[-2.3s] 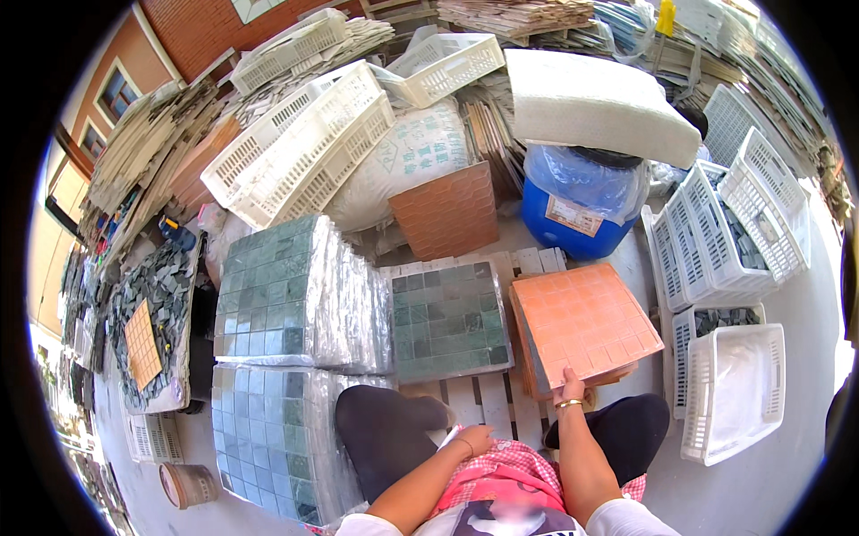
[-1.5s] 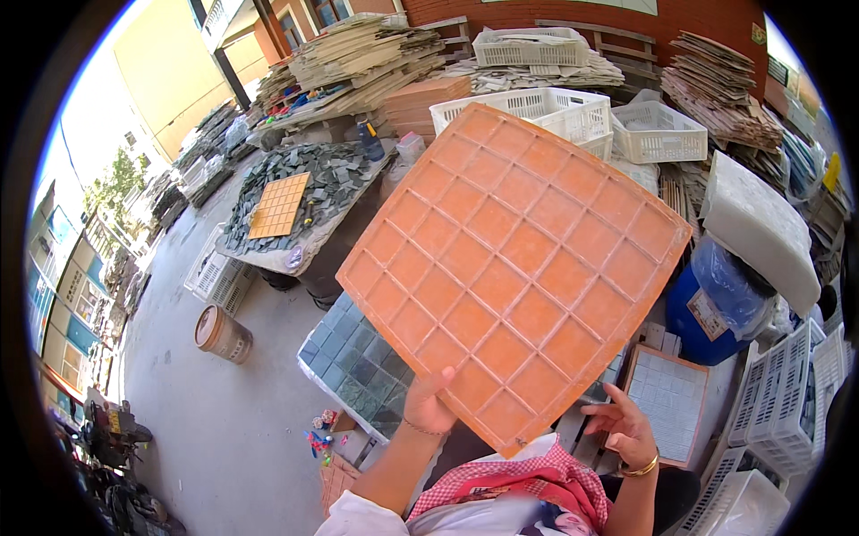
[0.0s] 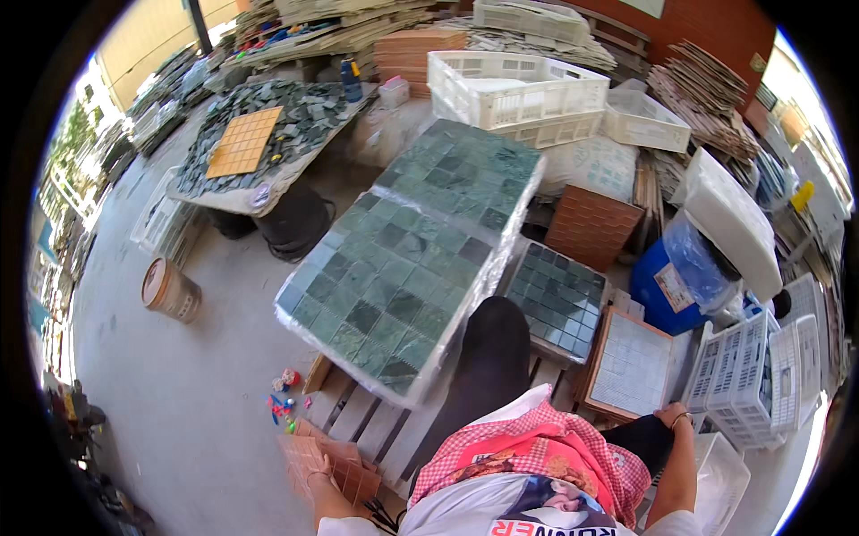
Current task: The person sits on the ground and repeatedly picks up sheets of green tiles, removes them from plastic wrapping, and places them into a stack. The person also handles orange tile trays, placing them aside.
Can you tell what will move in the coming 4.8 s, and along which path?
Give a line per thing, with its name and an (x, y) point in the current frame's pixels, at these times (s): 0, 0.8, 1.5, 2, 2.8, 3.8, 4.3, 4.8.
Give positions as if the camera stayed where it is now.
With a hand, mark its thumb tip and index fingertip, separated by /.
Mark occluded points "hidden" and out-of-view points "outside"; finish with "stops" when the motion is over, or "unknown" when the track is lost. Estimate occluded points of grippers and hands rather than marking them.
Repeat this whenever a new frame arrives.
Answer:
bunch of clear plastic sheets: (711, 485) (711, 485) (711, 485) (716, 498) (742, 491) (610, 385) (578, 316) (494, 158)
clear plastic sheet: hidden hidden hidden hidden hidden hidden (651, 358) (637, 397)
left hand: (330, 440)/(320, 427) (403, 217)/(397, 201) (384, 221)/(381, 217) (363, 234)/(359, 231) (576, 261)/(567, 249) (608, 381)/(593, 370) (574, 297)/(571, 286) (435, 178)/(435, 177)
right hand: (672, 419)/(677, 423) (685, 476)/(688, 478) (668, 509)/(684, 518) (675, 514)/(672, 514) (740, 516)/(735, 517) (636, 388)/(638, 386) (693, 398)/(690, 396) (671, 413)/(668, 410)

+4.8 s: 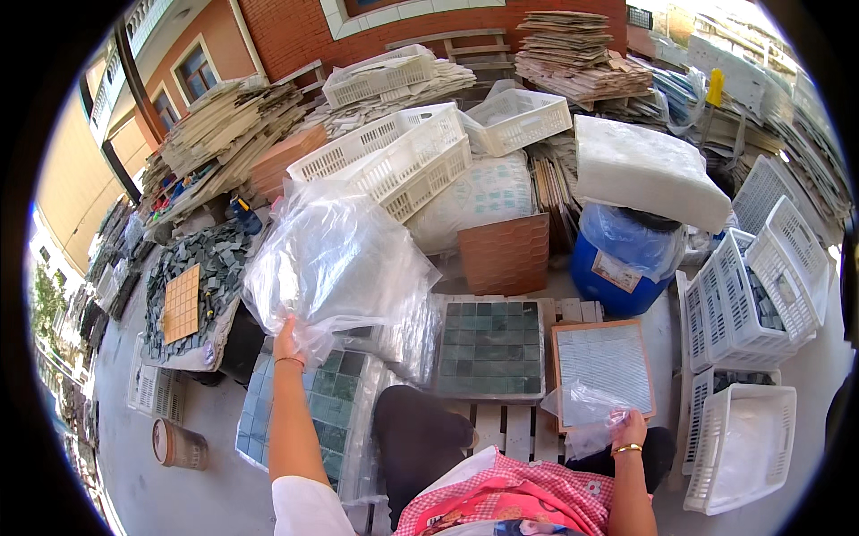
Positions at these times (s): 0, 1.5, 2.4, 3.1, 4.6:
bunch of clear plastic sheets: (336, 268) (330, 314) stops
clear plastic sheet: (588, 413) (512, 375) (488, 312) (491, 322) (514, 323)
left hand: (290, 315)/(294, 310) (465, 357)/(461, 354) (461, 348)/(450, 322) (474, 379)/(472, 355) (505, 364)/(503, 338)
right hand: (633, 409)/(629, 409) (581, 366)/(583, 365) (528, 319)/(532, 301) (517, 383)/(522, 358) (634, 379)/(646, 377)

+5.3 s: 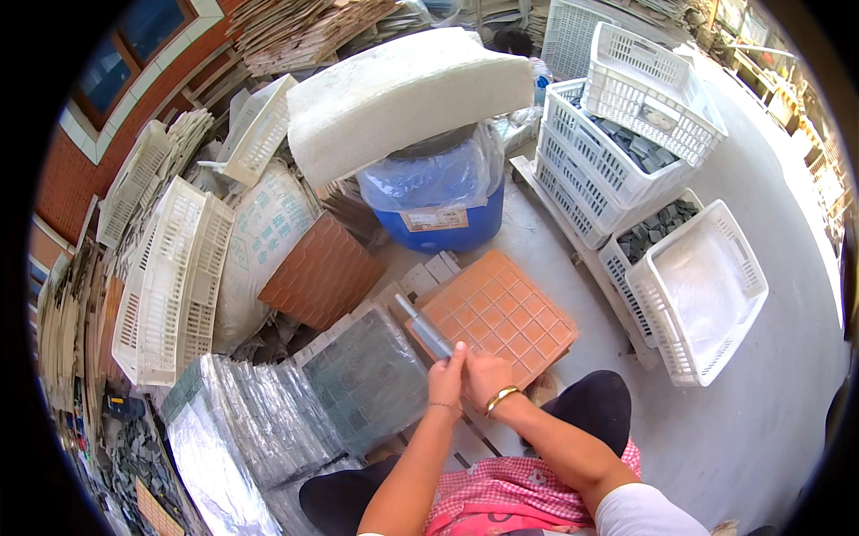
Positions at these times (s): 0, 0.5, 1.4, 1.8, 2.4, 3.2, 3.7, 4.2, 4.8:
green mesh-backed tile sheet: (429, 335) (419, 420) (405, 435) (369, 386) (370, 380) stops
left hand: (458, 345)/(466, 356) (397, 430)/(402, 441) (357, 445)/(359, 450) (337, 405)/(338, 410) (342, 406)/(333, 404) (353, 421)/(341, 415) (356, 422)/(341, 416) (358, 436)/(360, 435) (340, 396)/(330, 385)
right hand: (462, 369)/(468, 360) (459, 369)/(463, 353) (441, 417)/(436, 412) (400, 365)/(400, 359) (408, 355)/(411, 338) (423, 378)/(425, 349) (450, 376)/(444, 358) (449, 405)/(449, 378) (505, 411)/(503, 411)

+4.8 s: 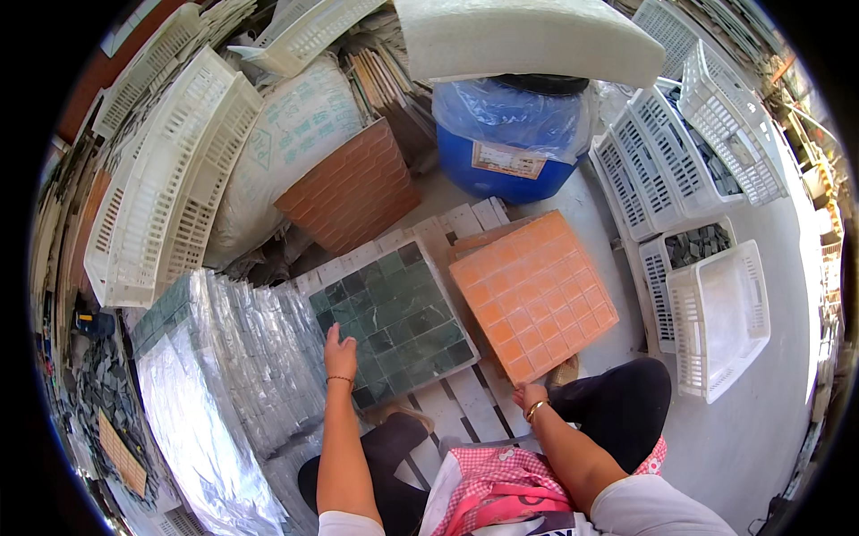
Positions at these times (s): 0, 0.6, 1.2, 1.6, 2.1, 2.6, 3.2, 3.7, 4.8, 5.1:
orange grid tile tray: (534, 296) (535, 294) (539, 294) (561, 279) (455, 352) (371, 427) (371, 428) (373, 434) outside hidden
left hand: (350, 341)/(337, 325) (408, 418)/(395, 395) (409, 416)/(397, 396) (437, 410)/(432, 392) (400, 468)/(410, 428) outside/(367, 511) outside/(374, 518) outside/(378, 519) outside outside
right hand: (519, 382)/(516, 382) (520, 365)/(511, 379) (515, 374)/(513, 379) (563, 333)/(558, 327) (535, 473)/(525, 428) (522, 529)/(501, 490) (527, 531)/(508, 488) outside/(506, 495) (601, 338)/(604, 314) (595, 327)/(595, 306)

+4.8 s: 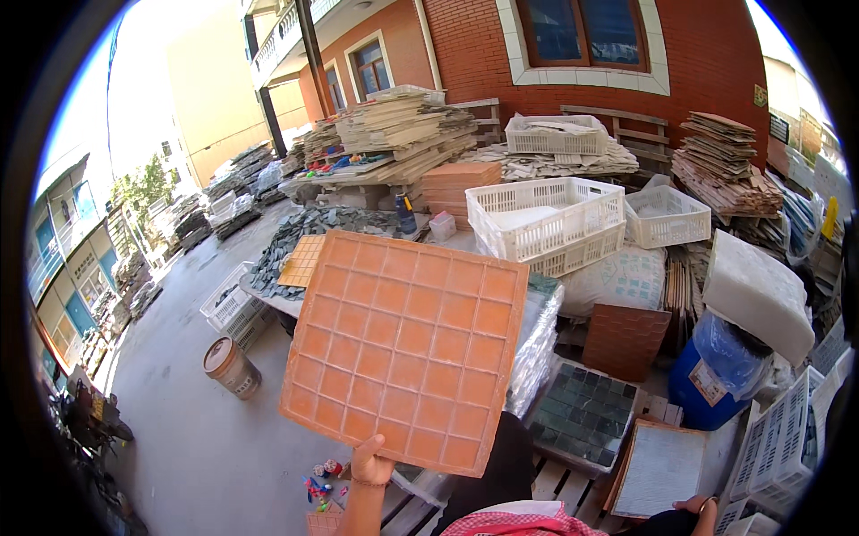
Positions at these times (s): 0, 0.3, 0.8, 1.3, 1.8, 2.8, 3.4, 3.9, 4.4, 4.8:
orange grid tile tray: (403, 351) (342, 356) (268, 446) outside outside hidden hidden hidden hidden hidden
clear plastic sheet: hidden hidden hidden hidden hidden (462, 335) (488, 330) (557, 401) (593, 433) (581, 443)
left hand: (382, 439)/(374, 411) (340, 436)/(332, 411) (276, 469)/(275, 466) outside (290, 475)/(290, 474) (484, 362)/(484, 363) (503, 286)/(499, 285) (611, 447)/(609, 443) (586, 407)/(579, 403) (558, 398)/(556, 398)
right hand: (675, 513)/(687, 504) (676, 507)/(685, 498) (688, 500)/(692, 494) (697, 503)/(698, 502) (690, 513)/(692, 514) (675, 513)/(684, 517) (675, 515)/(685, 516) (583, 466)/(623, 429) (649, 447)/(650, 446) (645, 432)/(649, 429)

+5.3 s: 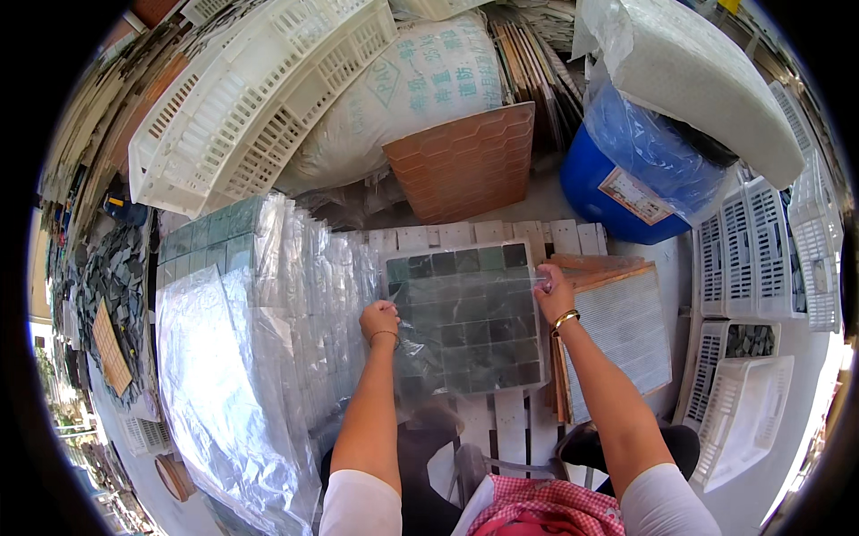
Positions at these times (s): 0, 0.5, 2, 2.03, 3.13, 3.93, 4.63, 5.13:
clear plastic sheet: (467, 342) (462, 320) stops
green mesh-backed tile sheet: (617, 342) (617, 342) (604, 343) (605, 343) (620, 343) (615, 344) (630, 341) (630, 354)
left hand: (392, 307)/(392, 304) (430, 337)/(412, 310) (468, 350)/(447, 310) (470, 356)/(452, 314) (474, 364)/(458, 314) (470, 361)/(449, 310) (502, 374)/(498, 341) (591, 369)/(581, 357)
right hand: (536, 289)/(541, 268) (509, 319)/(503, 293) (635, 345)/(661, 336) (635, 346)/(662, 336) (552, 329)/(554, 293) (565, 320)/(556, 295) (593, 325)/(589, 313) (587, 364)/(589, 352)

